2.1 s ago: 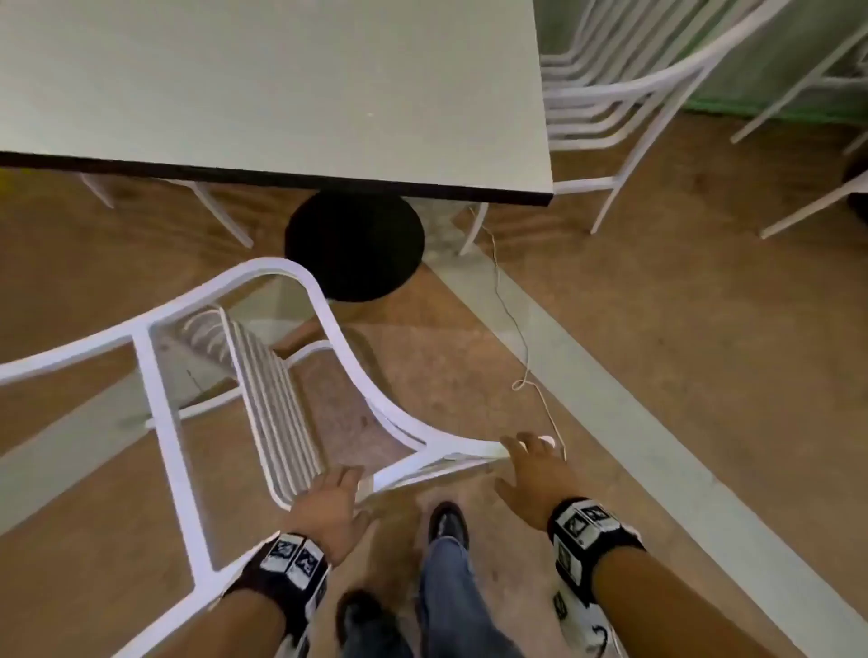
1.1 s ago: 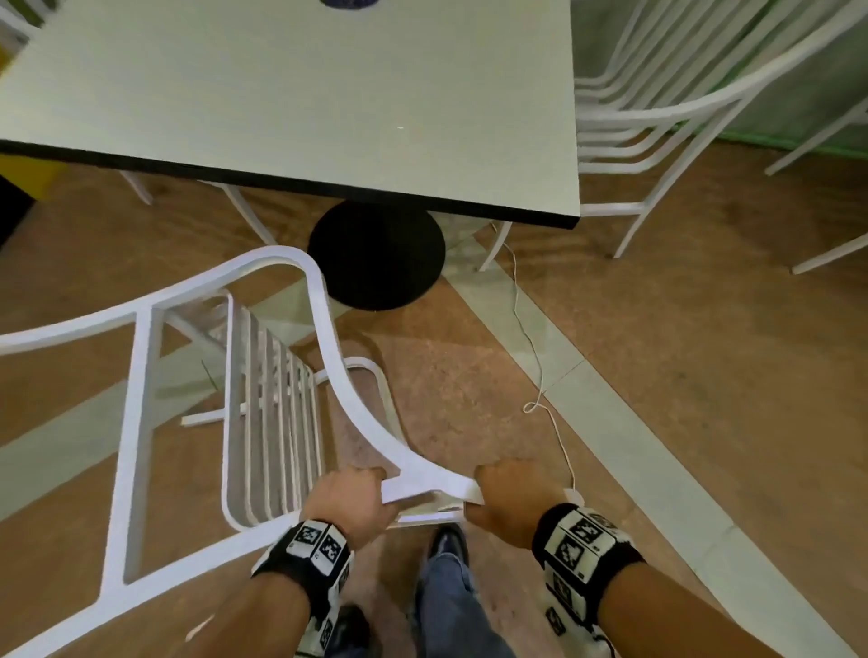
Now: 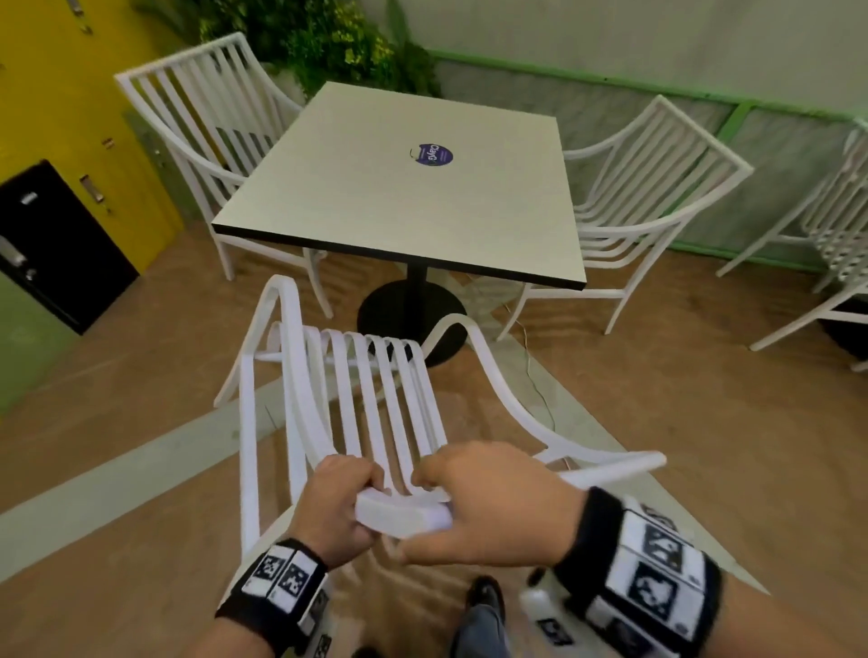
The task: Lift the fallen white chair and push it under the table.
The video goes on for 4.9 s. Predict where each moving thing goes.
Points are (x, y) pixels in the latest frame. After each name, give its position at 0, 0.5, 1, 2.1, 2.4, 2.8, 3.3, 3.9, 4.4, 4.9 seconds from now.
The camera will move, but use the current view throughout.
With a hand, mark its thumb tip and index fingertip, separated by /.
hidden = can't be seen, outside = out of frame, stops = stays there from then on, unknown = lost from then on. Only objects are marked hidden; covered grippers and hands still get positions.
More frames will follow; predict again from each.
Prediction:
white slatted armchair: (373, 434) (404, 446) (428, 435) (436, 425) (417, 415) (393, 406) (364, 379) (372, 317) stops
left hand: (386, 515)/(376, 497) (332, 513)/(327, 508) (315, 491)/(319, 471) (377, 487)/(364, 478) (350, 476)/(331, 466) (350, 480)/(306, 466) (319, 435)/(277, 432) (335, 340)/(295, 339) (343, 333)/(303, 332) (299, 332)/(280, 327)
right hand: (394, 549)/(414, 495) (504, 551)/(519, 521) (418, 509)/(431, 488) (456, 501)/(483, 481) (416, 493)/(450, 476) (394, 487)/(440, 483) (366, 440)/(414, 441) (370, 347)/(413, 359) (378, 341)/(421, 350) (425, 354)/(441, 355)

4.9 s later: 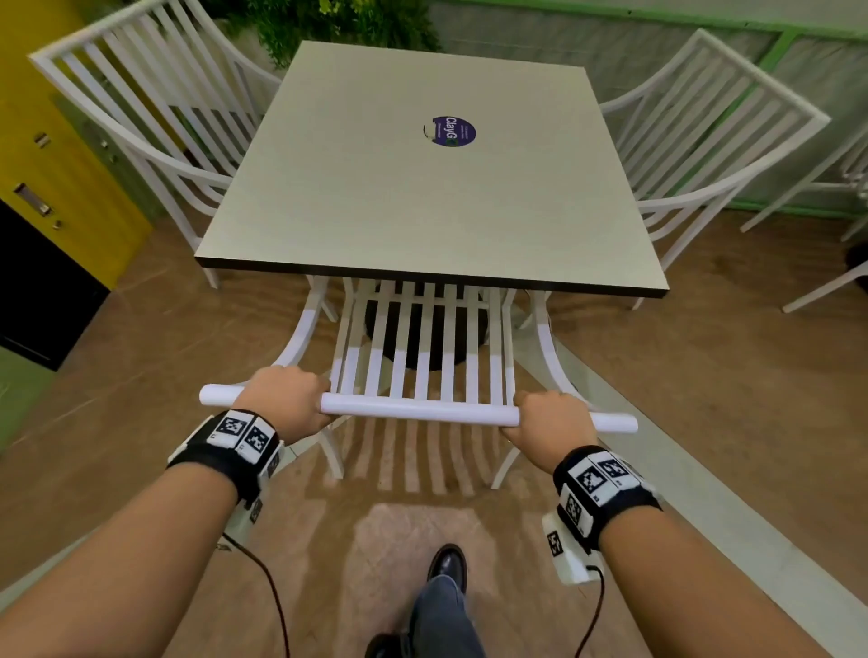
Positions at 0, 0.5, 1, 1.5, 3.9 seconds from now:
white slatted armchair: (422, 369) (424, 380) (420, 369) (418, 380) (501, 335)
left hand: (338, 406)/(313, 404) (332, 402)/(312, 399) (332, 400)/(310, 399) (328, 422)/(305, 417) unknown

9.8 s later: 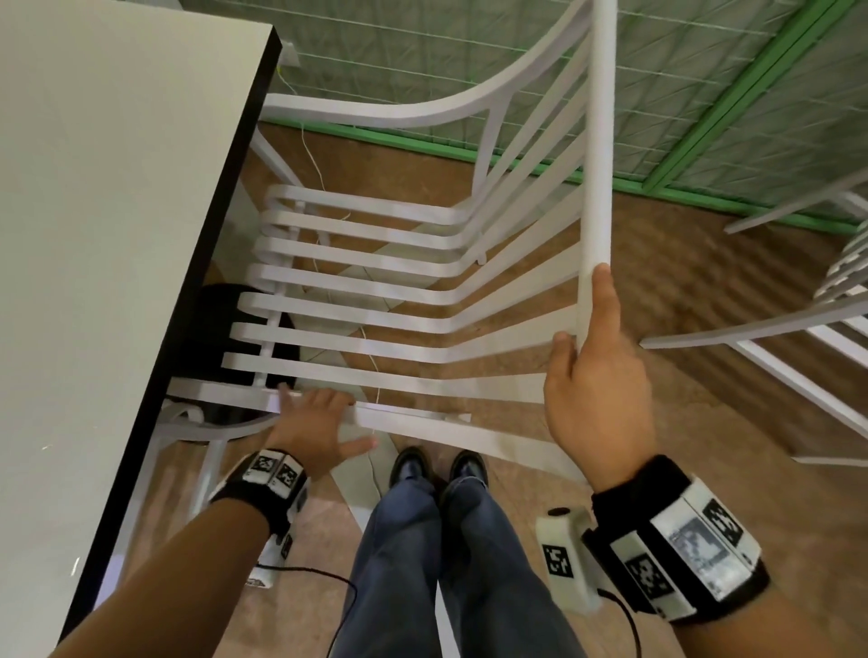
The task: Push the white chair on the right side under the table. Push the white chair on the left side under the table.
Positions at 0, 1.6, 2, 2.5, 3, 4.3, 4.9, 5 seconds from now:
white slatted armchair: (445, 288) (302, 455) (302, 455) hidden hidden hidden hidden hidden

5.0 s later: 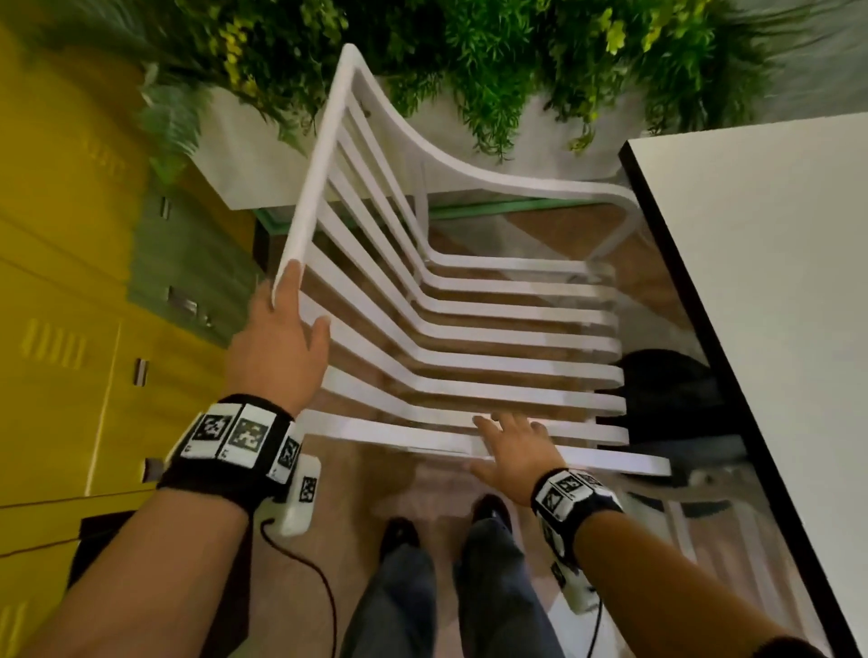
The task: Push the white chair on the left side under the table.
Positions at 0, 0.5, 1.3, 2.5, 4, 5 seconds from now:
white slatted armchair: (437, 319) (438, 321) (422, 336) (457, 331) (462, 337) (473, 347)
left hand: (322, 315)/(292, 264) (307, 305)/(291, 259) (288, 350)/(275, 347) (356, 336)/(346, 329) (368, 353)/(353, 344) unknown
right hand: (469, 459)/(476, 414) (481, 457)/(479, 435) (487, 472)/(494, 455) (538, 458)/(542, 444) (554, 471)/(550, 447) unknown

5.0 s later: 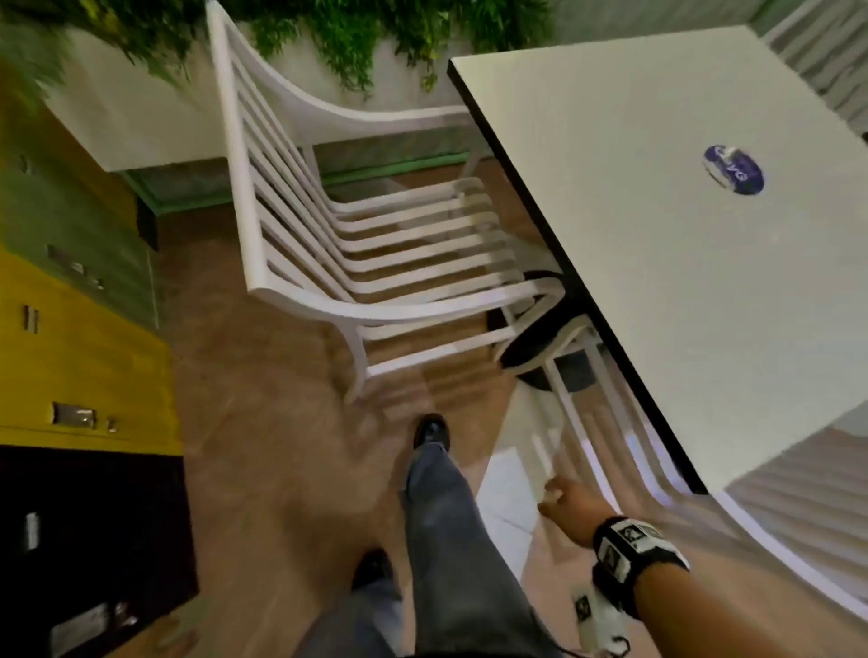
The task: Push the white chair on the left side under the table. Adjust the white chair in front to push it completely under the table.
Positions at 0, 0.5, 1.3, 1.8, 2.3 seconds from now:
white slatted armchair: (746, 495) (746, 495) (746, 495) (746, 495) (761, 452)

